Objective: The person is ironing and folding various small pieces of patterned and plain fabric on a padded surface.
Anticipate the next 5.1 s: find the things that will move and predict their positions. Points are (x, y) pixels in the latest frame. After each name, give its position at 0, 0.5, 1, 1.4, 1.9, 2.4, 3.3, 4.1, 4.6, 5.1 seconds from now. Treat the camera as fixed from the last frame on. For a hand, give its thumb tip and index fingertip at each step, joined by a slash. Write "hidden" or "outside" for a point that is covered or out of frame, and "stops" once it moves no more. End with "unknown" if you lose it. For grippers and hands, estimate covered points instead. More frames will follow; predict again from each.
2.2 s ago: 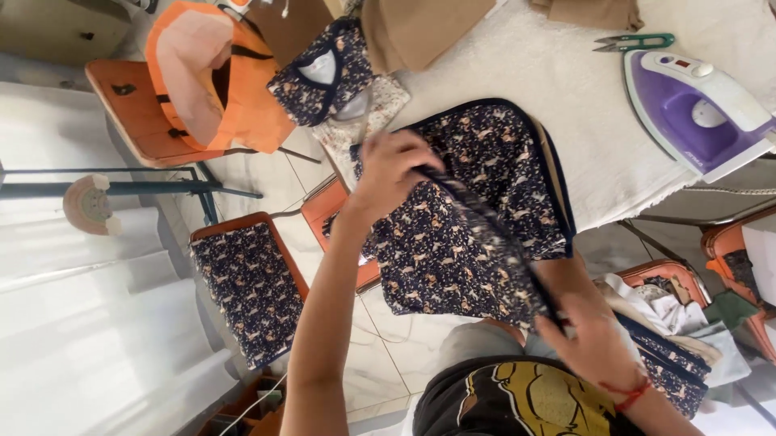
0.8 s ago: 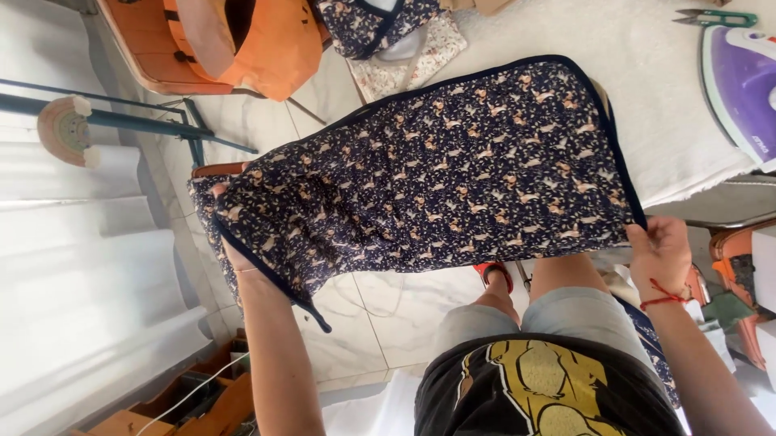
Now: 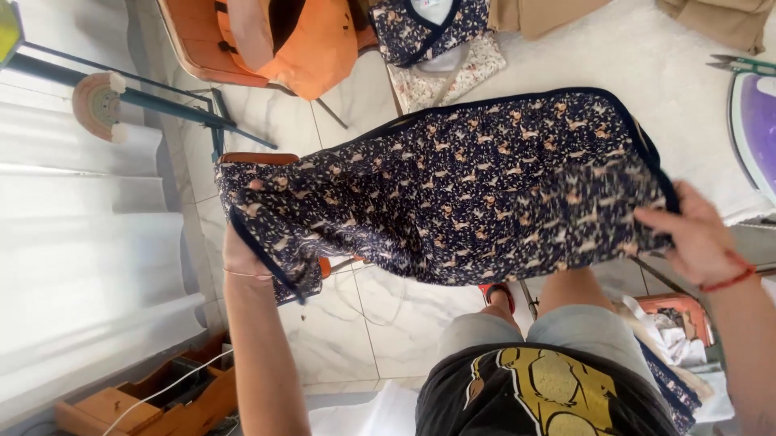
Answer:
navy animal-print blanket: (455, 194) (502, 163) (513, 168) (534, 158) (570, 170) (567, 175) (522, 177) (462, 194) (468, 192) (529, 155)
purple and white iron: (757, 133) (757, 133) outside (666, 177) (649, 183) (641, 143) (586, 101) (549, 252) (574, 156) (689, 206)
left hand: (330, 202)/(337, 195) (295, 205)/(306, 195) (342, 193)/(357, 181) (430, 196)/(435, 150) (584, 105)/(561, 74) (617, 68)/(609, 49) (463, 129)/(452, 124) (285, 261)/(295, 273) (286, 269)/(303, 262) (399, 219)/(399, 200)
right hand: (639, 218)/(651, 189) (763, 193)/(756, 176) outside (671, 197)/(677, 165) (650, 228)/(658, 191) (643, 168)/(650, 141) (585, 100)/(590, 70) (536, 271)/(513, 248) (555, 145)/(561, 130) (688, 188)/(711, 164)

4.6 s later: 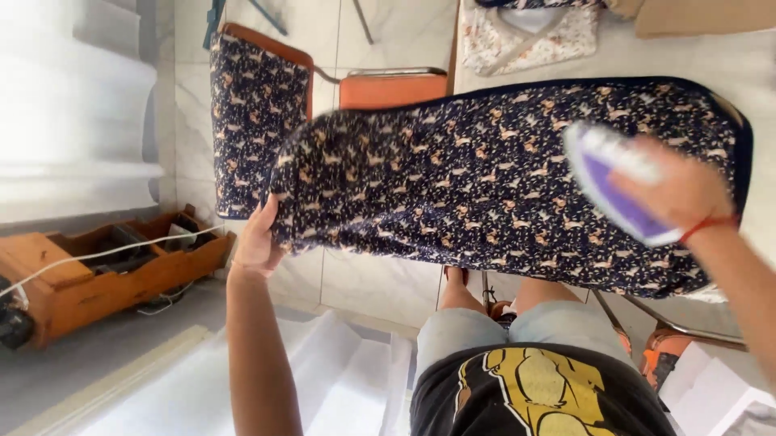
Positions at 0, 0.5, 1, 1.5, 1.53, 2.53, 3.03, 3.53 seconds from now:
navy animal-print blanket: (503, 182) (607, 182) (661, 177) (636, 206) (637, 206) (653, 211) (723, 251) (706, 249)
purple and white iron: (618, 182) (681, 269) outside outside stops
left hand: (277, 194)/(297, 191) (443, 206)/(438, 172) outside/(762, 192) (689, 136)/(686, 107) (691, 137)/(686, 112) (716, 117)/(747, 91) (759, 144)/(761, 112) (548, 170)/(519, 138)
right hand: (618, 169)/(628, 153) (715, 262)/(745, 245) outside (673, 285)/(676, 289) (671, 286)/(665, 292) (736, 292)/(736, 303) (744, 334)/(745, 349) outside

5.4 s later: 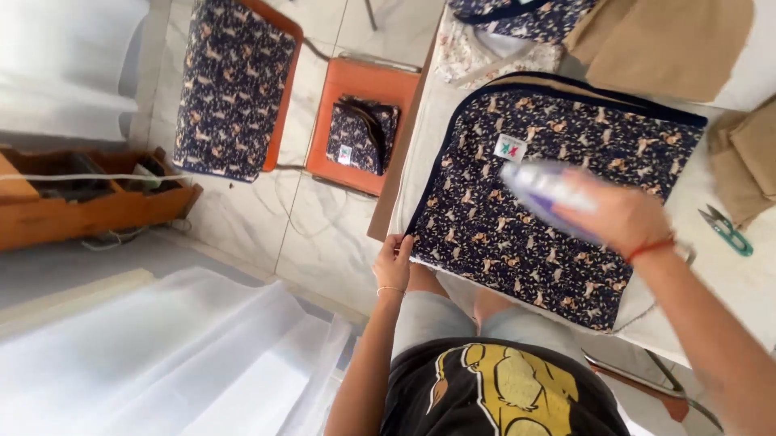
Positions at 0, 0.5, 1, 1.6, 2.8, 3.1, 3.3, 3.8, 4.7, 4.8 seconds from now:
navy animal-print blanket: (546, 212) (554, 187) (567, 176) (545, 201) (560, 211) (576, 241) (550, 209) (531, 228) (541, 185) (545, 185)
purple and white iron: (558, 196) (496, 256) (499, 210) (613, 266) (693, 288) stops
left hand: (407, 240)/(408, 247) (402, 245)/(404, 251) (401, 246)/(402, 251) (404, 249)/(398, 250) (520, 131)/(504, 131) (417, 213)/(421, 240) (411, 254)/(426, 263) (431, 265)/(424, 262) (499, 165)/(506, 147) (513, 180)/(498, 139)
right hand: (569, 186)/(529, 179) (487, 274)/(476, 246) (490, 215)/(493, 185) (618, 275)/(636, 242) (688, 157)/(695, 167) outside/(738, 334) (619, 369)/(635, 331) (633, 322)/(618, 302) (537, 199)/(552, 164) (548, 194)/(572, 157)

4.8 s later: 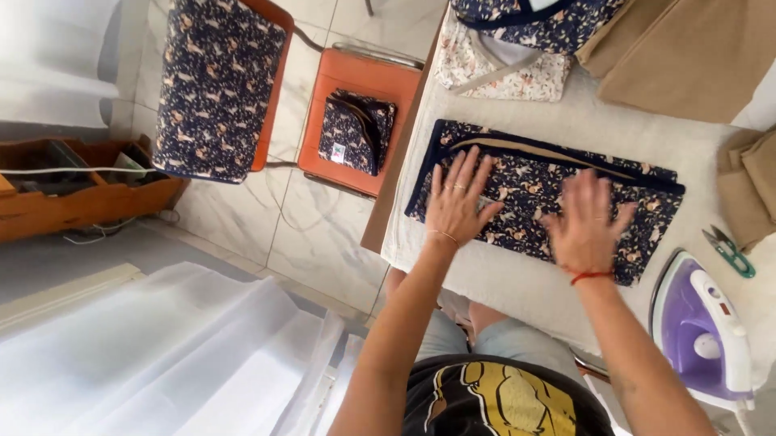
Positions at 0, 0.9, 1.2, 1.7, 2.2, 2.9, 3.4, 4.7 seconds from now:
navy animal-print blanket: (540, 196) (515, 181) (487, 136) (505, 210) (506, 217) (347, 133) stops
navy animal-print blanket: hidden hidden hidden hidden hidden hidden (437, 411) (460, 399)
left hand: (505, 199)/(492, 155) (454, 228)/(456, 225) (401, 232)/(399, 253) (429, 235)/(429, 252) (431, 231)/(431, 233) (284, 128)/(271, 117) (356, 309)/(361, 303) (402, 350)/(407, 343)
right hand: (541, 215)/(568, 175) (535, 169)/(531, 146) (535, 221)/(563, 185) (515, 243)/(531, 242) (483, 232)/(505, 230) (327, 151)/(356, 128) (438, 327)/(440, 322) (452, 374)/(448, 379)

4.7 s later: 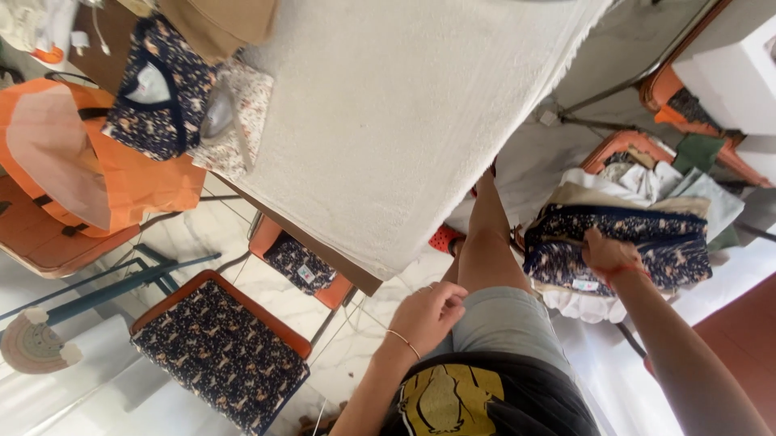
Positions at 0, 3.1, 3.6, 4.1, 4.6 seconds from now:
navy animal-print blanket: (621, 248) (331, 113) (370, 110) (379, 113) (358, 116)
left hand: (462, 308)/(465, 298) (222, 166)/(204, 164) (400, 264)/(392, 266) (382, 277)/(382, 279) (388, 270)/(383, 279)
right hand: (582, 246)/(590, 252) outside (518, 93)/(533, 80) (533, 75)/(543, 59) outside

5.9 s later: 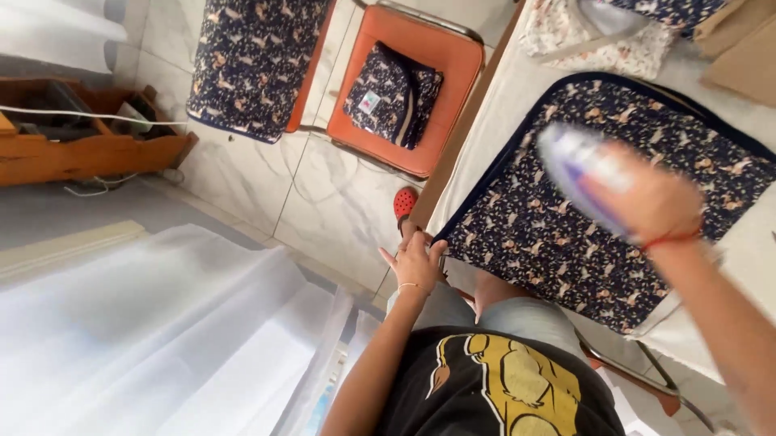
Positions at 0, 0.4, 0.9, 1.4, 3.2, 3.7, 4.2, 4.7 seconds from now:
purple and white iron: (588, 179) (520, 269) (649, 291) (762, 341) (708, 304) stops
navy animal-print blanket: (594, 206) (610, 198) (602, 202) (601, 204) (633, 228) (622, 241) (649, 229) (625, 221)
left hand: (442, 242)/(432, 250) (441, 246)/(432, 246) (443, 250)/(437, 246) (442, 257)/(434, 253) (453, 253)/(443, 258) (489, 240)/(465, 248) (586, 154)/(550, 149) (560, 120)/(535, 119)
right hand: (597, 163)/(598, 156) (496, 281)/(497, 248) (650, 288)/(663, 268) (769, 331)/outside (663, 373)/(660, 361) (687, 323)/(678, 335) outside (765, 162)/(773, 155)

